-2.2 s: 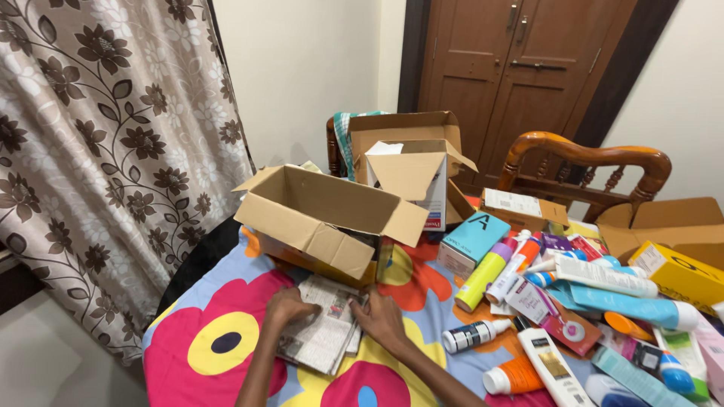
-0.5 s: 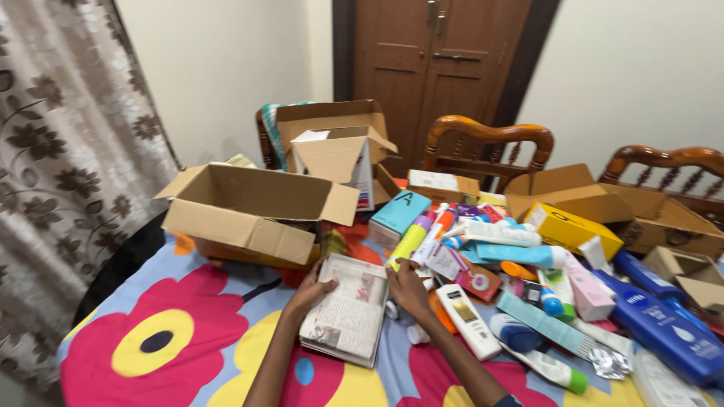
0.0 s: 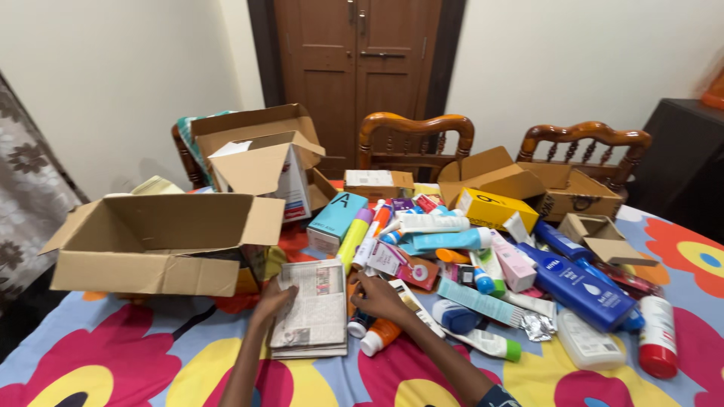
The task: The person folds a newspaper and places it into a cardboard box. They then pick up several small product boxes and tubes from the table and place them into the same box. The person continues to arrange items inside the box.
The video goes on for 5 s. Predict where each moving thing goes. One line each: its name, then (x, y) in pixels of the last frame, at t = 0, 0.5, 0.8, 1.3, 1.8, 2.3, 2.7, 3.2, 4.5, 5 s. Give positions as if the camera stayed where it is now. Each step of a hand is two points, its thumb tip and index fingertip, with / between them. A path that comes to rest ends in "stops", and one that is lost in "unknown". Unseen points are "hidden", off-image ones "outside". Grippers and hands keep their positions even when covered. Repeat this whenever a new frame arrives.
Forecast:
large brown mailer box with printed tape: (532, 187) (532, 187) (532, 187) (532, 187) (536, 177) (601, 145) (598, 97) (417, 69) (131, 159) outside
left hand: (299, 283)/(292, 269) (382, 242)/(375, 243) (478, 240)/(477, 224) (520, 210)/(521, 191) (522, 208)/(519, 198) (515, 214)/(511, 197) (486, 167)/(459, 125) (338, 141)/(346, 119) (71, 305)/(84, 295) (30, 294)/(54, 256)
right hand: (353, 297)/(354, 283) (431, 254)/(433, 240) (532, 247)/(535, 236) (571, 227)/(574, 211) (546, 202)/(549, 187) (586, 172)/(597, 146) (595, 140)/(602, 119) (469, 110)/(458, 88) (217, 177)/(211, 149) (162, 225)/(160, 191)

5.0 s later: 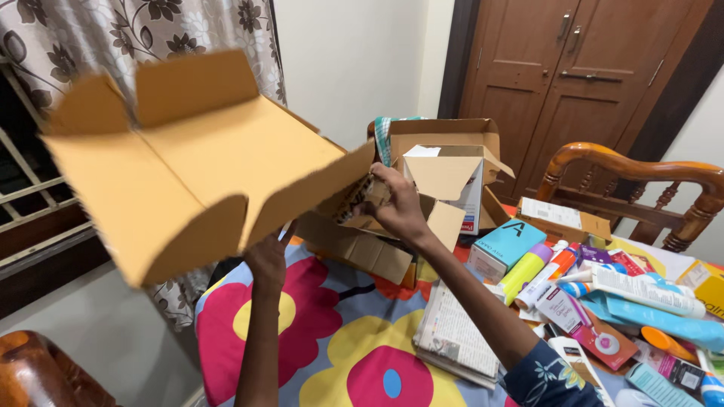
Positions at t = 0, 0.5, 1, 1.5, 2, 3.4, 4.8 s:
large brown mailer box with printed tape: (226, 170) (313, 189) (338, 186) (368, 161) (367, 148) hidden (343, 172)
small open cardboard box: outside outside outside outside outside outside (475, 286)
left hand: (242, 233)/(259, 208) (334, 213)/(311, 188) (364, 230)/(348, 212) (398, 161)/(365, 127) (407, 177)/(381, 137) outside (466, 299)/(464, 254)
right hand: (351, 208)/(358, 177) (409, 199)/(410, 186) (437, 213)/(451, 191) (466, 225)/(479, 201) (521, 251)/(530, 221) outside (592, 274)/(591, 271)

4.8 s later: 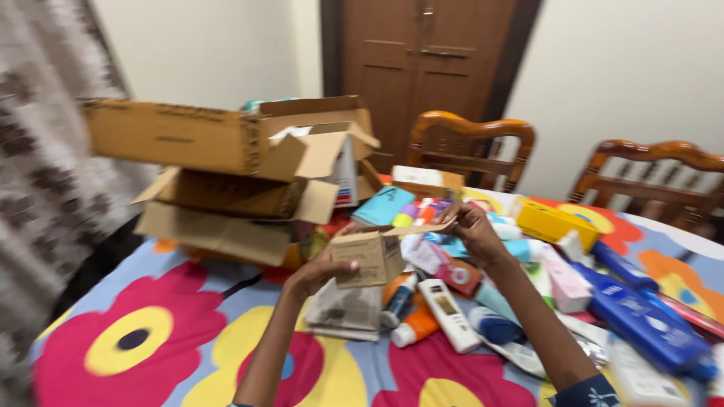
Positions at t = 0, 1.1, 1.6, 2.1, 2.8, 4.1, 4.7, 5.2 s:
small open cardboard box: (373, 256) (278, 282) stops
small brown box with white label: (427, 182) (427, 182) (427, 182) (427, 182) (415, 186) (423, 163) (237, 259) (190, 315)
left hand: (354, 267)/(352, 227) (239, 286)/(242, 249) (388, 243)/(392, 218) (392, 214)/(393, 202) (395, 201)/(390, 202) (421, 210)/(390, 155) (203, 317)/(210, 227) (156, 332)/(186, 266)
right hand: (447, 224)/(448, 222) (347, 282)/(316, 268) (412, 263)/(402, 237) (478, 218)/(475, 203) (449, 206)/(444, 195) (448, 168)/(446, 129) (421, 236)/(413, 215) (253, 335)/(223, 289)

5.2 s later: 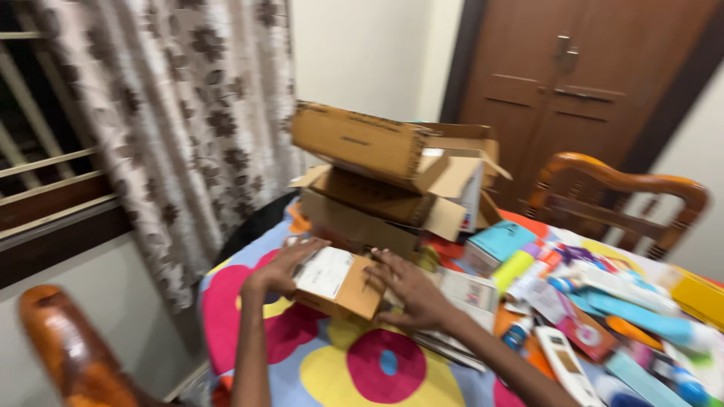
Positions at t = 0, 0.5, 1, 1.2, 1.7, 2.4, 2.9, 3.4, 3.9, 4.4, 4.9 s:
small brown box with white label: (337, 283) (330, 280) (324, 271) (315, 270) stops
yellow phone box: (698, 294) (698, 294) (698, 294) (698, 294) (698, 294) (698, 294) (698, 292) (697, 258) (542, 257) (384, 239) (295, 233)
left hand: (295, 290)/(329, 242) (298, 281)/(331, 249) (308, 248)/(324, 232) (343, 236)/(354, 218) (541, 270)/(559, 248) (664, 267)/(629, 264) (673, 267)/(640, 268) (650, 249)/(626, 239) (505, 239)/(493, 228) (320, 234)/(334, 212) (270, 225)/(255, 221)
right hand: (380, 316)/(366, 268) (355, 311)/(335, 277) (343, 314)/(334, 268) (380, 273)/(381, 254) (607, 286)/(612, 275) outside outside outside (579, 303)/(575, 263) (422, 282)/(420, 246) (317, 248)/(326, 240)

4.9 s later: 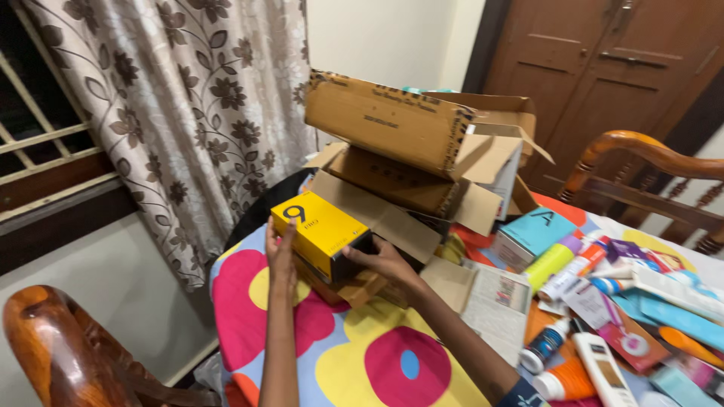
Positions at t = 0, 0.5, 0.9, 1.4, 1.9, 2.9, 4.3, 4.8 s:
yellow phone box: (320, 233) (320, 238) (301, 239) stops
turquoise phone box: (532, 236) (532, 236) (532, 236) (522, 231) (518, 229) (580, 233) (383, 332) (386, 337)
left hand: (293, 224)/(275, 216) (304, 222)/(273, 207) (472, 235)/(470, 210) (520, 264)/(493, 223) (512, 255)/(489, 218) (581, 290)/(548, 231) (382, 328)/(409, 300) (385, 299)/(412, 297)
right hand: (347, 255)/(354, 241) (352, 259)/(361, 232) (471, 243)/(472, 236) (553, 267)/(549, 264) (562, 263)/(553, 259) (589, 257)/(608, 247) (495, 318)/(520, 293) (489, 307)/(507, 291)

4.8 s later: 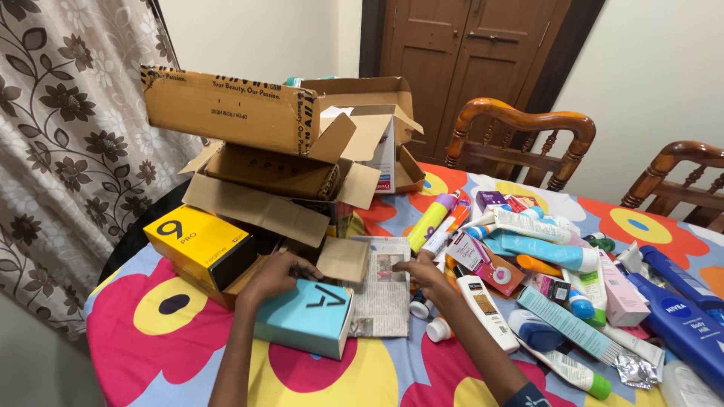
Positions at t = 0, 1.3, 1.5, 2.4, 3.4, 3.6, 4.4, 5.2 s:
turquoise phone box: (303, 318) (294, 290) stops
white printed carton with open flaps: (368, 147) (368, 147) (368, 147) (401, 142) (623, 225) (648, 234) (610, 219) (562, 198)
dark spray bottle with white cap: (421, 304) (421, 304) (421, 304) (421, 304) (421, 304) (421, 304) (421, 304) (470, 323)
white lotion bottle with gold label: (486, 312) (486, 312) (486, 312) (486, 312) (486, 312) (486, 312) (486, 312) (504, 357)
reddish-brown packet with pink circle: (501, 275) (501, 275) (501, 275) (501, 275) (501, 275) (501, 275) (501, 275) (560, 320)
left hand: (291, 281)/(317, 274) (383, 276)/(384, 269) (389, 276)/(386, 274) (393, 252)/(378, 230) (476, 341)/(465, 270) (445, 266)/(411, 236) (461, 271)/(428, 244) (552, 310)/(532, 282)
right hand: (395, 268)/(412, 251) (390, 236)/(391, 222) (380, 189)/(390, 165) (416, 132)/(415, 112) (664, 287)/(699, 269) (679, 292)/outside (663, 285)/(701, 270) (611, 286)/(631, 275)

